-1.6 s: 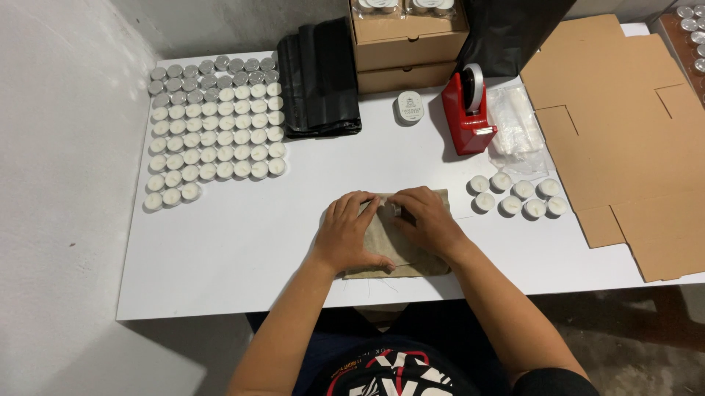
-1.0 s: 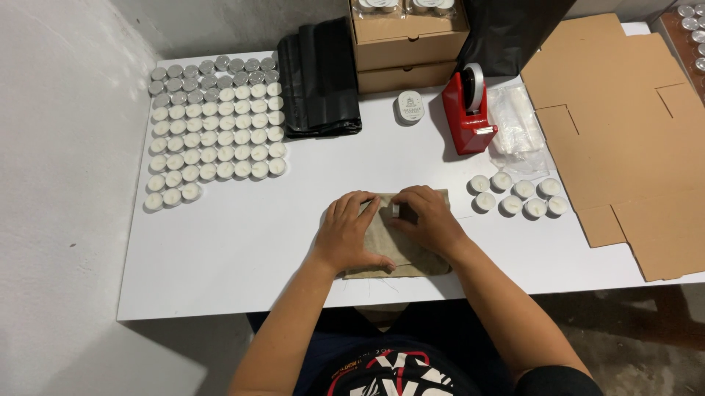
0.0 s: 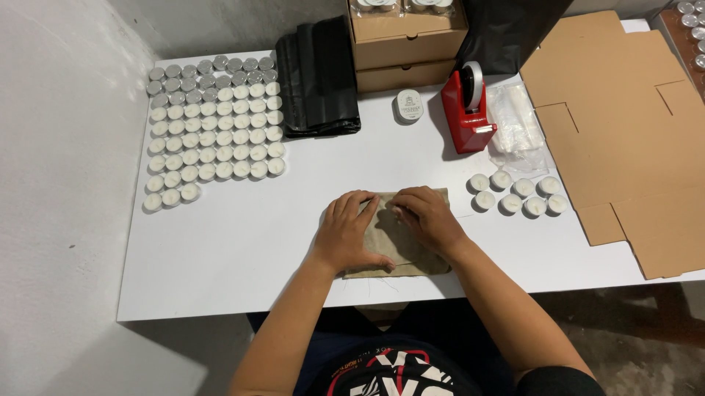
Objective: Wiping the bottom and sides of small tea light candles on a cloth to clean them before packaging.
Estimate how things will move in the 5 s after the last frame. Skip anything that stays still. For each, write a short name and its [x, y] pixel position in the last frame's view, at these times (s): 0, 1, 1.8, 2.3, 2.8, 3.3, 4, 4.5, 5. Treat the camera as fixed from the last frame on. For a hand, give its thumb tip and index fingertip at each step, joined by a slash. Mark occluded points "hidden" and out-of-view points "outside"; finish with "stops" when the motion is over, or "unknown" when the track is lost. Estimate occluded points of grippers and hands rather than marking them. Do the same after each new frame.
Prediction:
white tea light candle: [398, 211] [399, 213] [400, 210] [397, 217] [409, 213] [413, 208] hidden hidden hidden
left hand: [395, 269]/[377, 200] [395, 268]/[377, 200] [394, 268]/[377, 200] [393, 268]/[378, 200] [395, 271]/[378, 200] [391, 272]/[377, 201] [361, 213]/[352, 192] [348, 225]/[350, 221] [371, 251]/[370, 246]
right hand: [397, 209]/[392, 202] [394, 221]/[393, 206] [393, 220]/[393, 200] [393, 225]/[392, 208] [404, 218]/[402, 205] [407, 215]/[407, 199] [436, 195]/[426, 180] [432, 216]/[433, 211] [448, 240]/[424, 227]

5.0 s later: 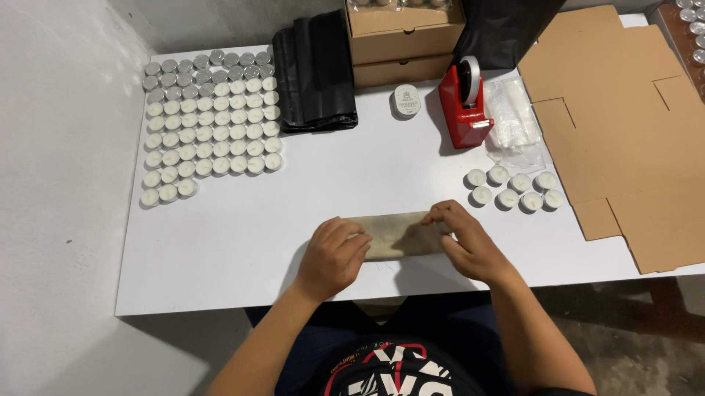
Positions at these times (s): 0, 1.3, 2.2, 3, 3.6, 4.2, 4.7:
white tea light candle: hidden [391, 237] [401, 235] [391, 238] [428, 223] [380, 249] [404, 236]
left hand: [370, 246]/[368, 241] [383, 255]/[372, 210] [387, 282]/[374, 249] [379, 281]/[371, 250] [374, 278]/[372, 251] [367, 276]/[371, 256] [367, 275]/[370, 253]
right hand: [446, 235]/[422, 222] [387, 245]/[386, 225] [395, 241]/[397, 227] [388, 244]/[386, 231] [426, 230]/[426, 213] [380, 256]/[375, 240] [399, 237]/[398, 229]

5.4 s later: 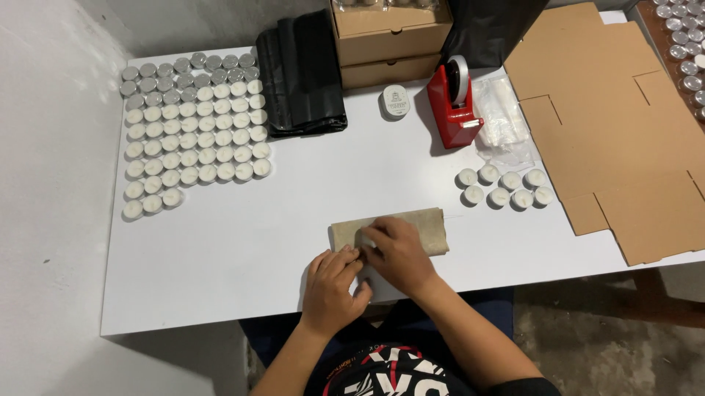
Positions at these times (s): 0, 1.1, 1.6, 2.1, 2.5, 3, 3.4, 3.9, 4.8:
white tea light candle: [367, 239] [380, 224] [401, 211] [417, 208] [404, 223] [419, 221] [426, 230] [394, 231] [391, 232]
left hand: [361, 281]/[362, 264] [367, 253]/[353, 226] stops
right hand: [366, 241]/[363, 231] [380, 233]/[375, 216] [400, 216]/[400, 201] [409, 213]/[411, 198] [412, 218]/[397, 213] [415, 230]/[411, 211] [440, 230]/[420, 215] [394, 238]/[391, 218] [386, 239]/[386, 223]

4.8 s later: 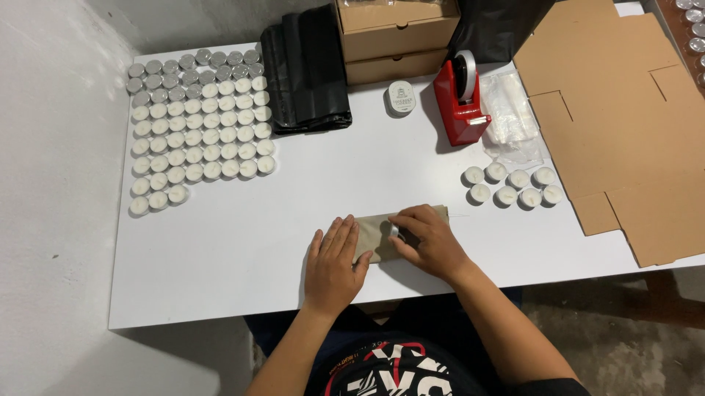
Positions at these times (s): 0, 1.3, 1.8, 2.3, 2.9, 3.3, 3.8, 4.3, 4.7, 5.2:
white tea light candle: [395, 231] [402, 221] [394, 235] [395, 246] [398, 239] [401, 228] [402, 225] [397, 239] [438, 237] [447, 184]
right hand: [391, 239]/[391, 222] [401, 225]/[395, 209] [388, 242]/[387, 226] [388, 253]/[391, 238] [389, 247]/[394, 231] [397, 227]/[394, 221] [398, 228]/[395, 214] [391, 247]/[392, 230] [448, 233]/[426, 222] [443, 196]/[443, 170]

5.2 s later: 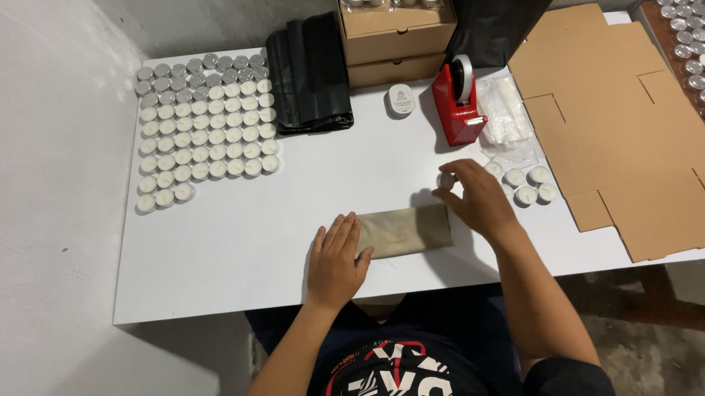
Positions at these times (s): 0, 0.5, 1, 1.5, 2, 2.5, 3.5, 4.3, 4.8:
white tea light candle: [446, 180] [456, 166] stops
white tea light candle: [183, 191] [183, 191] [183, 191] [180, 195] [316, 217] [388, 233] [390, 230] [414, 222] [422, 222]
left hand: [372, 248]/[358, 223] [373, 248]/[359, 221] [365, 252]/[357, 224] [203, 206]/[186, 197] [325, 227]/[319, 211] [387, 253]/[372, 213] [384, 254]/[366, 215] stops
right hand: [442, 193]/[442, 167] [446, 180]/[450, 156] [437, 224]/[440, 203] [420, 228]/[426, 211] [421, 227]/[427, 211] [415, 233]/[417, 214] [385, 238]/[386, 222] [407, 229]/[411, 214] [413, 229]/[418, 215]

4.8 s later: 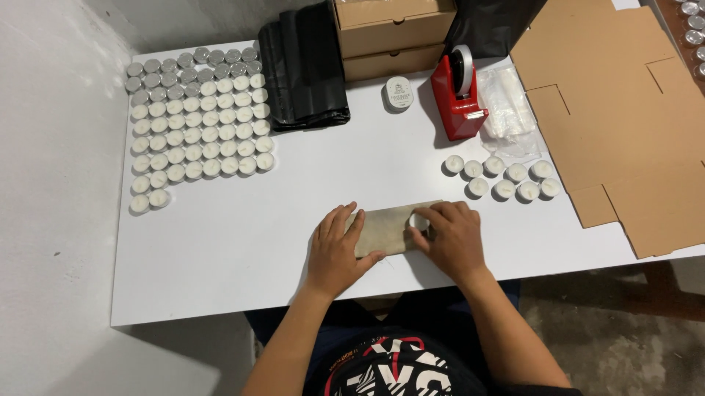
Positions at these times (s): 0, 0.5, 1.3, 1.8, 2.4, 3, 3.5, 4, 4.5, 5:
white tea light candle: [419, 221] [438, 217] [422, 220] [434, 214] [410, 218] [386, 226] [394, 226] [402, 226] [417, 225] [424, 221]
right hand: [410, 229]/[415, 214] [432, 223]/[438, 209] [414, 229]/[418, 213] [424, 219]/[433, 206] [403, 227]/[408, 210] [380, 235]/[382, 219] [388, 233]/[390, 217] [397, 235]/[398, 218] [411, 233]/[413, 217] [416, 226]/[421, 212]

